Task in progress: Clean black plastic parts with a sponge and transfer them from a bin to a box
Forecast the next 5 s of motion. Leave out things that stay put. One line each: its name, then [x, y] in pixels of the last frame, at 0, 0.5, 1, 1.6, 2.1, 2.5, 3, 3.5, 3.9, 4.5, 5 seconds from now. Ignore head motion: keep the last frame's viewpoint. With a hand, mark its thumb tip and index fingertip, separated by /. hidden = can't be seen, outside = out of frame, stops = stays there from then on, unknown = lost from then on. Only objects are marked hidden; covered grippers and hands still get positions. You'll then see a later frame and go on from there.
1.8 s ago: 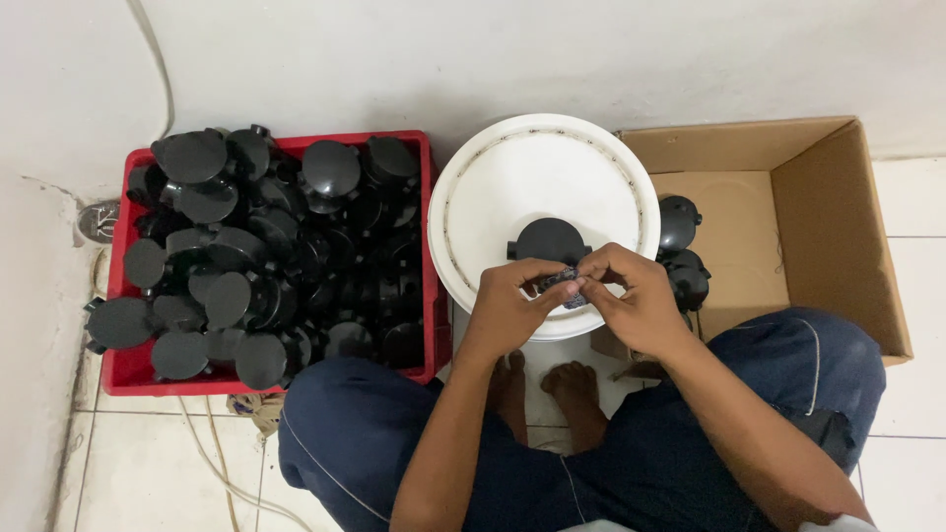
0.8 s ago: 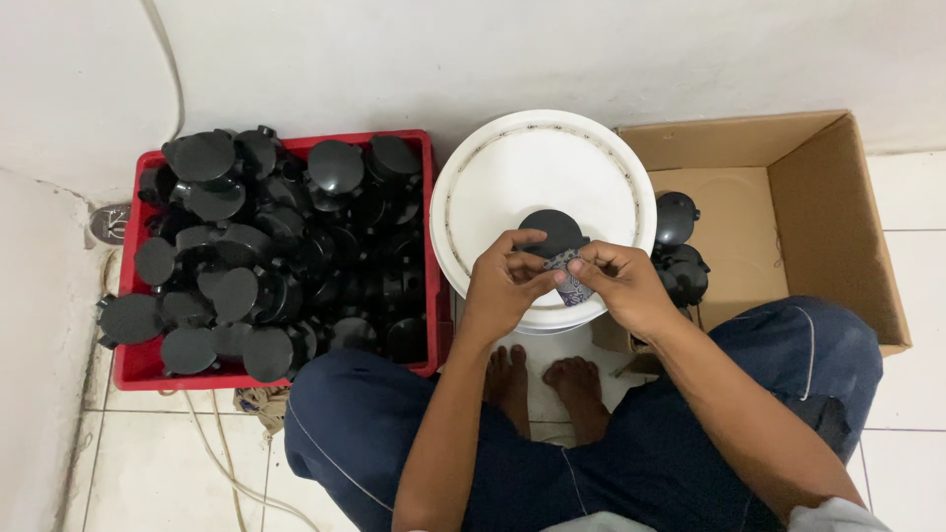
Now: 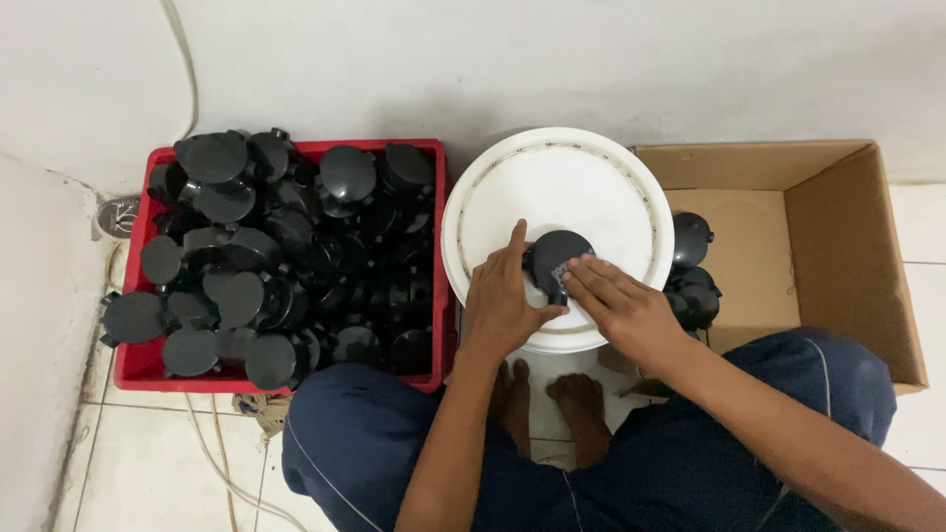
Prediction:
small gray-purple patterned sponge: [571, 276] [557, 279] [570, 241] [585, 270] [568, 284] [560, 246] [558, 249] [561, 290] [578, 245] [577, 245] [594, 266]
right hand: [585, 289]/[563, 276] [559, 292]/[541, 279] [581, 251]/[562, 233] [599, 286]/[577, 269] [578, 302]/[558, 291] [568, 259]/[549, 242] [562, 263]/[544, 252] [566, 310]/[547, 297] [590, 263]/[571, 244] [593, 259]/[573, 240] [606, 287]/[589, 264]

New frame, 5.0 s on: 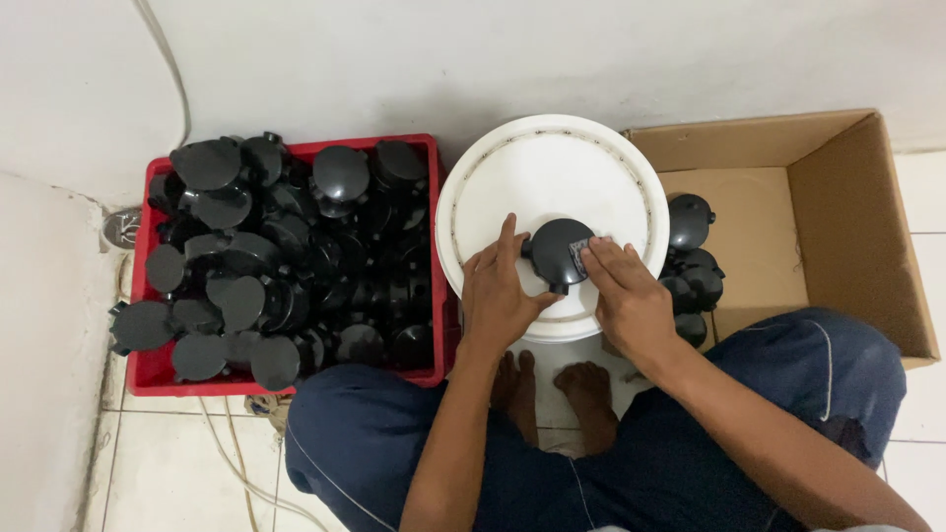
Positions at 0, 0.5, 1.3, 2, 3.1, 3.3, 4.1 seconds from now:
small gray-purple patterned sponge: [588, 256] [554, 248] [557, 283] [554, 271] [573, 250] [571, 270] [575, 251]
right hand: [602, 276]/[583, 254] [560, 266]/[540, 248] [559, 300]/[543, 288] [564, 286]/[541, 275] [587, 271]/[567, 250] [586, 288]/[564, 270] [590, 269]/[566, 249]

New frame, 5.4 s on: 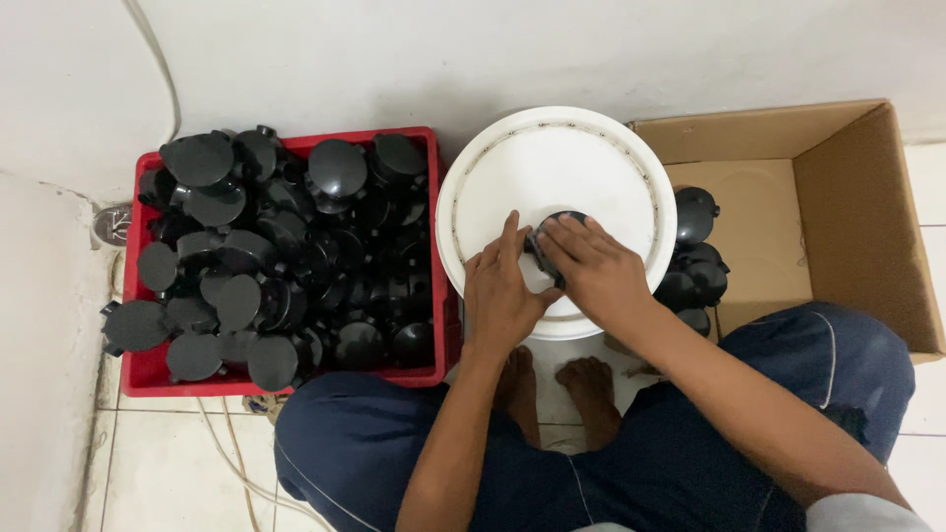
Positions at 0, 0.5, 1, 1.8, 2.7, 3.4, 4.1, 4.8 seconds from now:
small gray-purple patterned sponge: [548, 236] [561, 265] [582, 256] [550, 233] [582, 266] [584, 246] [573, 246] [598, 251]
left hand: [554, 291]/[513, 213] [558, 288]/[515, 213] [562, 293]/[514, 213] [555, 291]/[512, 214] [564, 289]/[533, 215] [565, 269]/[542, 220] [555, 261]/[531, 224] [557, 266]/[539, 228]
right hand: [559, 257]/[541, 239] [566, 287]/[549, 272] [595, 280]/[573, 258] [558, 251]/[537, 236] [599, 292]/[575, 274] [602, 262]/[576, 249] [589, 266]/[565, 253] [623, 263]/[595, 252]

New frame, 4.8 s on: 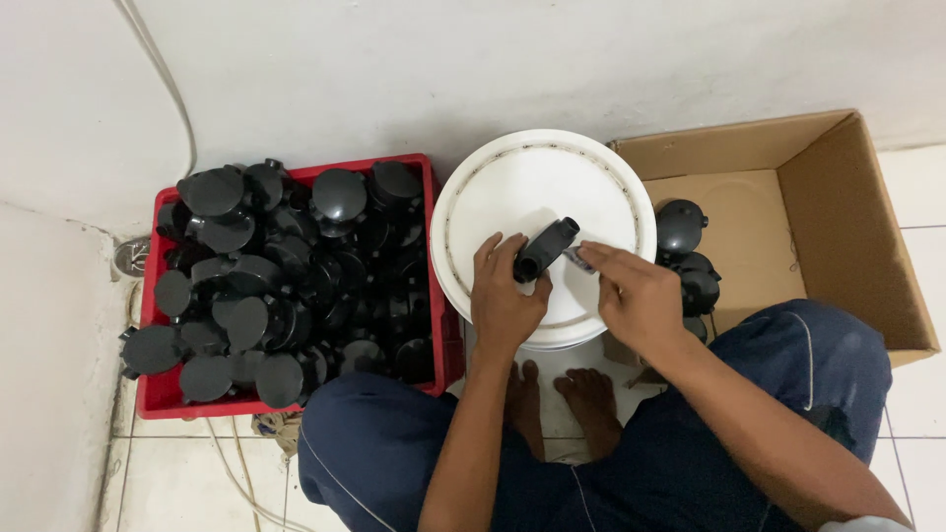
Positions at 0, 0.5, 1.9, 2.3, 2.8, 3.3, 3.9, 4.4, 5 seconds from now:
round black plastic part with spouts: [545, 250] [545, 257] [541, 259] [549, 254] [550, 258] [542, 262] [554, 253] [571, 252] [570, 246]
small gray-purple patterned sponge: [579, 257] [595, 243] [561, 245] [577, 245] [578, 237] [559, 250] [599, 239] [591, 240] [609, 242]
left hand: [544, 274]/[524, 239] [539, 281]/[522, 245] [555, 273]/[531, 247] [554, 272]/[530, 248] [557, 275]/[531, 248] [557, 278]/[534, 249] [564, 261]/[538, 229] [574, 266]/[565, 231] [565, 261]/[550, 228]
right hand: [603, 268]/[576, 258] [603, 254]/[593, 233] [581, 255]/[559, 243] [588, 258]/[570, 242] [593, 252]/[577, 235] [579, 265]/[557, 256] [614, 249]/[600, 231] [612, 246]/[586, 238] [621, 248]/[603, 239]

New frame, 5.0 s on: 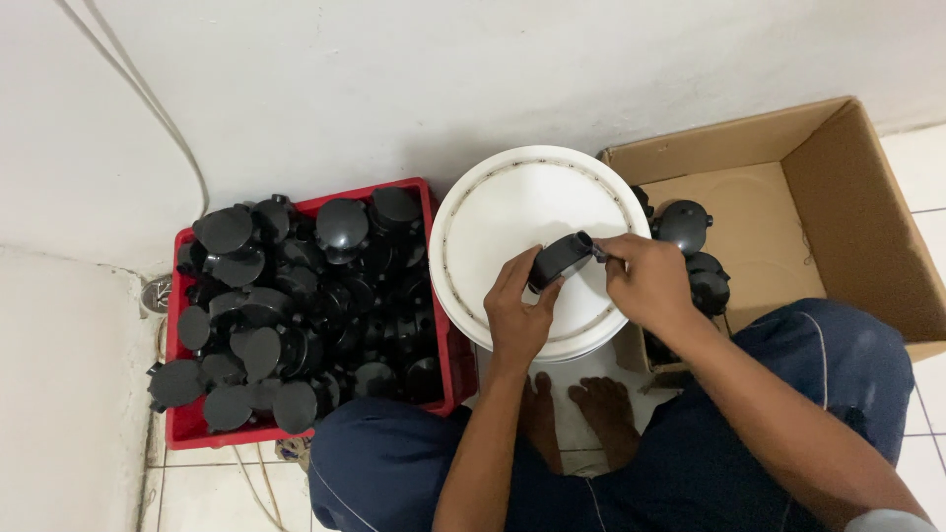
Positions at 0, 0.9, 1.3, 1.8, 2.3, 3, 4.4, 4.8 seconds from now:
round black plastic part with spouts: [559, 260] [547, 272] [560, 272] [549, 264] [550, 267] [550, 279] [512, 264] [507, 264]
small gray-purple patterned sponge: [600, 253] [559, 256] [569, 249] [594, 267] [589, 250] [607, 277] [582, 258] [559, 265]
left hand: [556, 275]/[538, 244] [569, 284]/[551, 253] [571, 284]/[557, 253] [563, 281]/[541, 254] [564, 282]/[543, 251] [568, 289]/[547, 257] [518, 264]/[506, 251] [512, 257]/[506, 248]
right hand: [613, 258]/[595, 250] [582, 264]/[555, 261] [593, 256]/[570, 240] [622, 269]/[597, 258] [600, 254]/[581, 242] [596, 279]/[591, 269] [580, 258]/[572, 250] [568, 268]/[550, 256]

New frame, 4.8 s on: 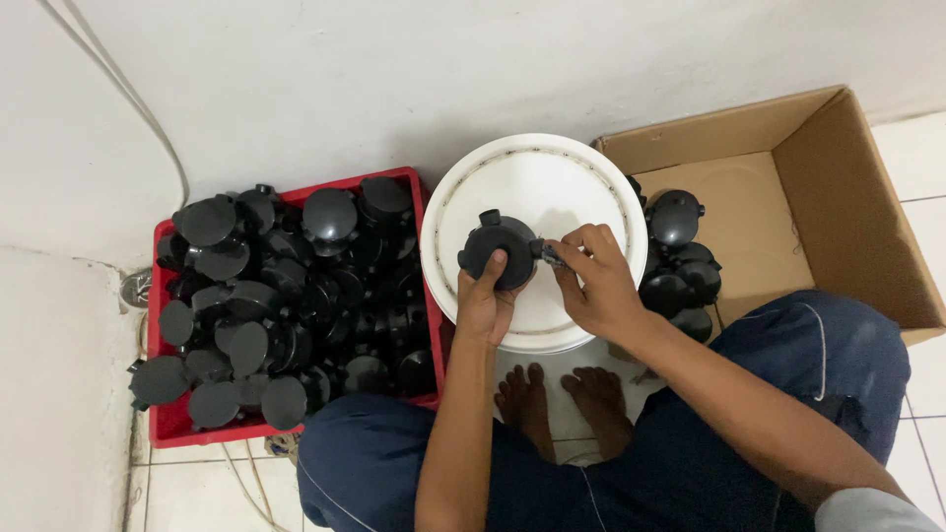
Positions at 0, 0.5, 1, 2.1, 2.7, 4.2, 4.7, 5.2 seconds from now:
round black plastic part with spouts: [500, 253] [533, 263] [533, 258] [548, 265] [543, 256] stops
small gray-purple patterned sponge: [553, 254] [605, 261] [559, 261] [598, 265] [561, 259] [538, 269] [553, 277] [557, 251]
left hand: [506, 246]/[499, 237] [555, 284]/[527, 244] [544, 264]/[519, 226] [562, 269]/[547, 239] [576, 307]/[515, 224] [561, 299]/[483, 226] stops
right hand: [562, 257]/[544, 245] [601, 260]/[596, 261] [567, 267]/[545, 254] [595, 256]/[585, 252] [574, 265]/[559, 254] [548, 287]/[529, 276] [567, 297]/[549, 287] [569, 272]/[556, 263]

